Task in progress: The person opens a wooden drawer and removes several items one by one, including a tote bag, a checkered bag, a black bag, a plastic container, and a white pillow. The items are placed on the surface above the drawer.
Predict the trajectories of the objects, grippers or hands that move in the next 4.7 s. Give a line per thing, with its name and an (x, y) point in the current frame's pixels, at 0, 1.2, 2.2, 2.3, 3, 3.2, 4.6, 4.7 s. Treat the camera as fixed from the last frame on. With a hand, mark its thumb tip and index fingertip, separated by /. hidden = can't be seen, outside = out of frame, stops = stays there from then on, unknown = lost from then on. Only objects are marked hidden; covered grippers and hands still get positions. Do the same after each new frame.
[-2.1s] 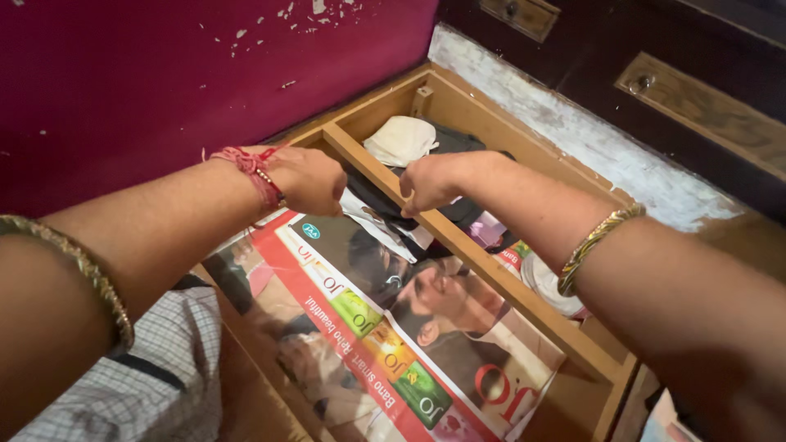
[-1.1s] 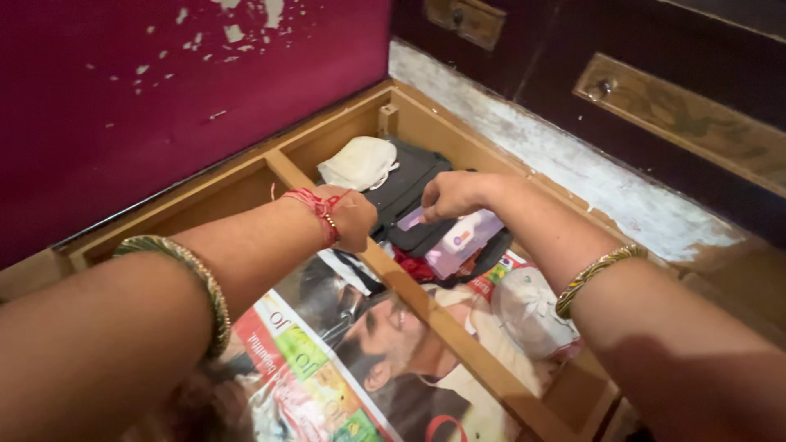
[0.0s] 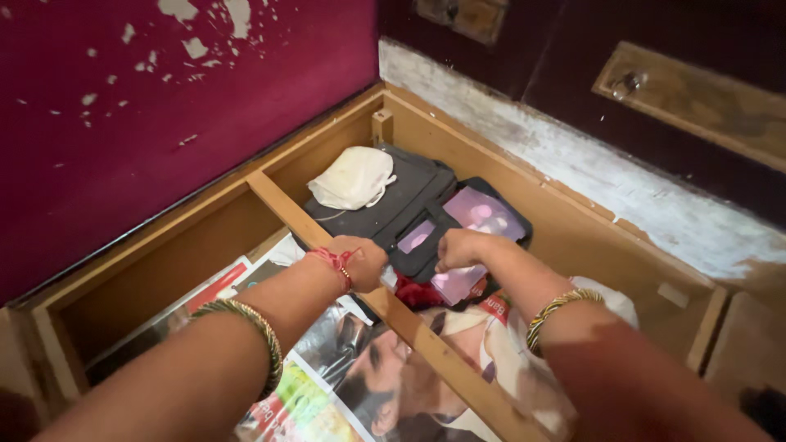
black bag: (399, 203) (418, 183) (429, 178) (429, 174) (397, 153) (382, 202) outside outside
left hand: (371, 280)/(371, 271) (385, 269)/(389, 249) (371, 274)/(372, 245) (367, 272)/(366, 243) (380, 229)/(343, 185) (347, 215)/(297, 161) (101, 209)/(69, 198) (112, 197)/(80, 191)
right hand: (440, 273)/(444, 260) (436, 235)/(443, 243) (479, 189)/(494, 199) (475, 183)/(491, 186) (433, 67)/(446, 60) (394, 45)/(413, 37) outside/(127, 14) outside/(139, 7)

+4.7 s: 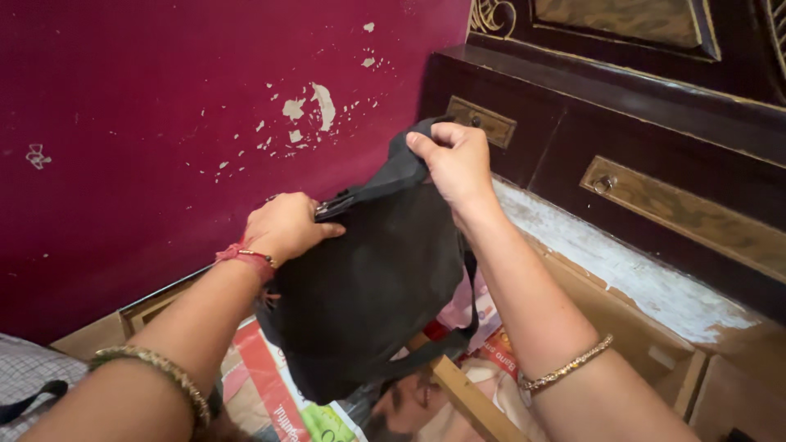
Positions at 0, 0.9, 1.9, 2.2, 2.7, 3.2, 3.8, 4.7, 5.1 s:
black bag: (366, 276) (387, 274) (389, 298) (385, 291) (379, 295) (385, 302) stops
left hand: (342, 234)/(314, 228) (364, 243)/(343, 239) (392, 283)/(371, 274) (372, 241)/(362, 236) (348, 269)/(338, 239) (334, 265)/(336, 245) (341, 273)/(333, 249) (347, 268)/(334, 252) (352, 277)/(338, 243)
right hand: (411, 135)/(411, 149) (427, 161)/(430, 175) (422, 272)/(412, 244) (428, 276)/(414, 251) (436, 302)/(418, 277) (438, 319)/(419, 285) (441, 317)/(418, 291) (435, 332)/(419, 306) (432, 331)/(418, 300)

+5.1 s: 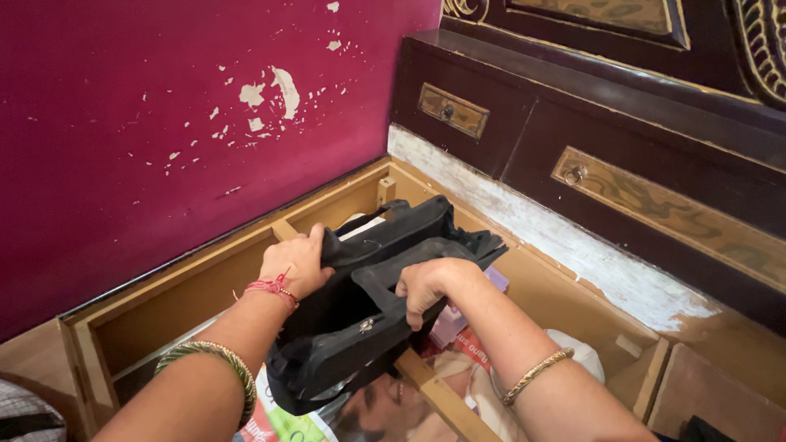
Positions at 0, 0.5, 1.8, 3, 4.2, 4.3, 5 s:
black bag: (366, 304) (363, 306) (364, 305) (366, 324) outside outside outside
left hand: (332, 273)/(316, 237) (326, 281)/(311, 223) (337, 282)/(340, 245) (368, 316)/(356, 267) outside outside unknown
right hand: (419, 330)/(403, 296) (416, 332)/(400, 295) (410, 328)/(394, 293) (388, 300)/(390, 256) (85, 207)/(48, 159) outside outside

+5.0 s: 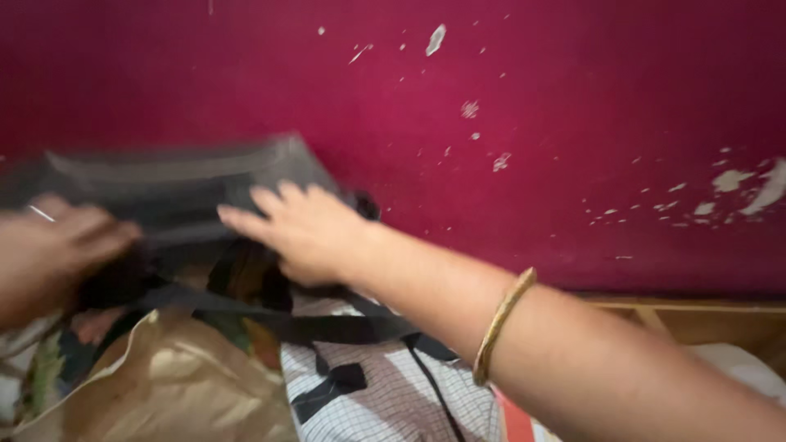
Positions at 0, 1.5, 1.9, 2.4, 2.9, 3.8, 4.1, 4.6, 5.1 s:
left hand: (62, 284)/(122, 234) (624, 342)/(625, 301) (756, 429)/(741, 388) outside outside outside outside outside outside
right hand: (291, 261)/(222, 208) (743, 373)/(712, 302) outside outside outside outside outside outside outside

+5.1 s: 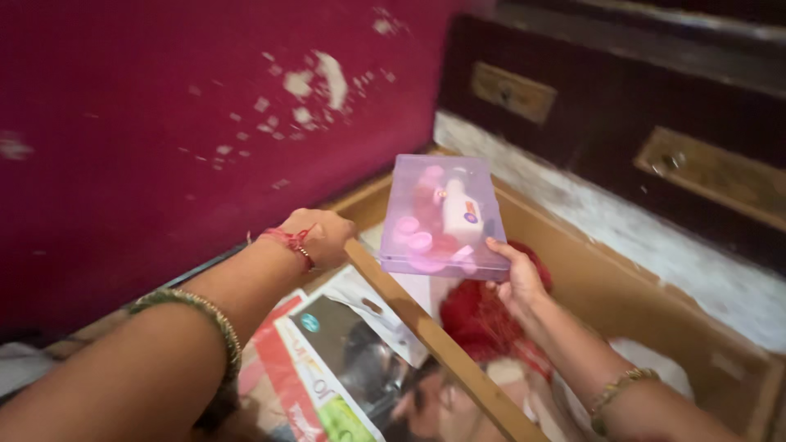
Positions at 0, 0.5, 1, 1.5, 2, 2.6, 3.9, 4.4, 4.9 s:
translucent purple plastic box: (442, 215) (263, 160) outside outside outside hidden hidden hidden hidden
white carry bag with clothes: (399, 301) (399, 301) (399, 301) (399, 301) (399, 301) (399, 301) (399, 301) (531, 298) (512, 296)
left hand: (347, 253)/(346, 240) (190, 161)/(239, 170) outside outside outside (257, 262)/(256, 259) (467, 382)/(461, 362) (460, 393)/(456, 378) (436, 395)/(431, 379)
right hand: (492, 240)/(485, 245) (350, 170)/(346, 176) (21, 242)/(61, 246) outside/(25, 332) (102, 295)/(119, 298) (256, 277)/(260, 279) (476, 382)/(480, 385) (495, 374)/(505, 366) (507, 373)/(508, 372)

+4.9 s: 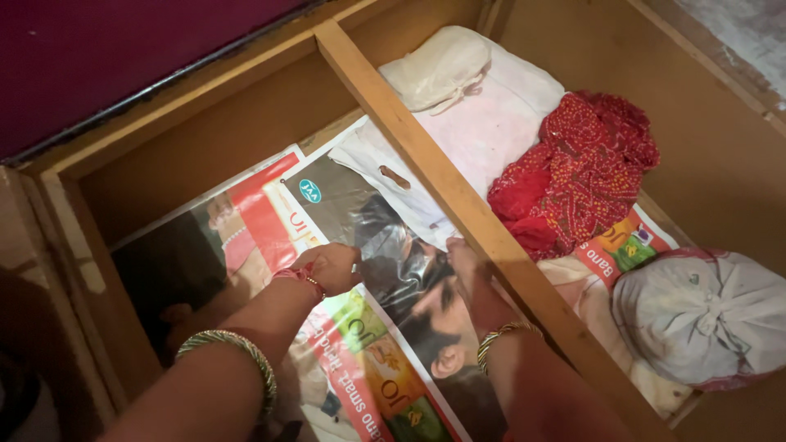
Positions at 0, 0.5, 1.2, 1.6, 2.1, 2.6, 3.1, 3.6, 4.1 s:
white carry bag with clothes: (464, 145) (440, 141) (198, 94) (244, 245) (256, 255) (258, 232) (219, 215) (264, 231) (247, 224)
left hand: (360, 278)/(355, 260) (348, 273)/(347, 249) (149, 143)/(163, 120) (206, 219)/(237, 200) (200, 262)/(208, 235) (173, 197)/(133, 122) (120, 21)/(186, 89) (207, 100)/(233, 136) (187, 116)/(213, 140)
right hand: (447, 243)/(448, 241) (406, 249)/(400, 242) (213, 159)/(206, 147) (288, 179)/(289, 177) (297, 175)/(346, 139) (322, 153)/(319, 145) (222, 8)/(222, 48) (147, 29)/(191, 77) (355, 260)/(367, 257)

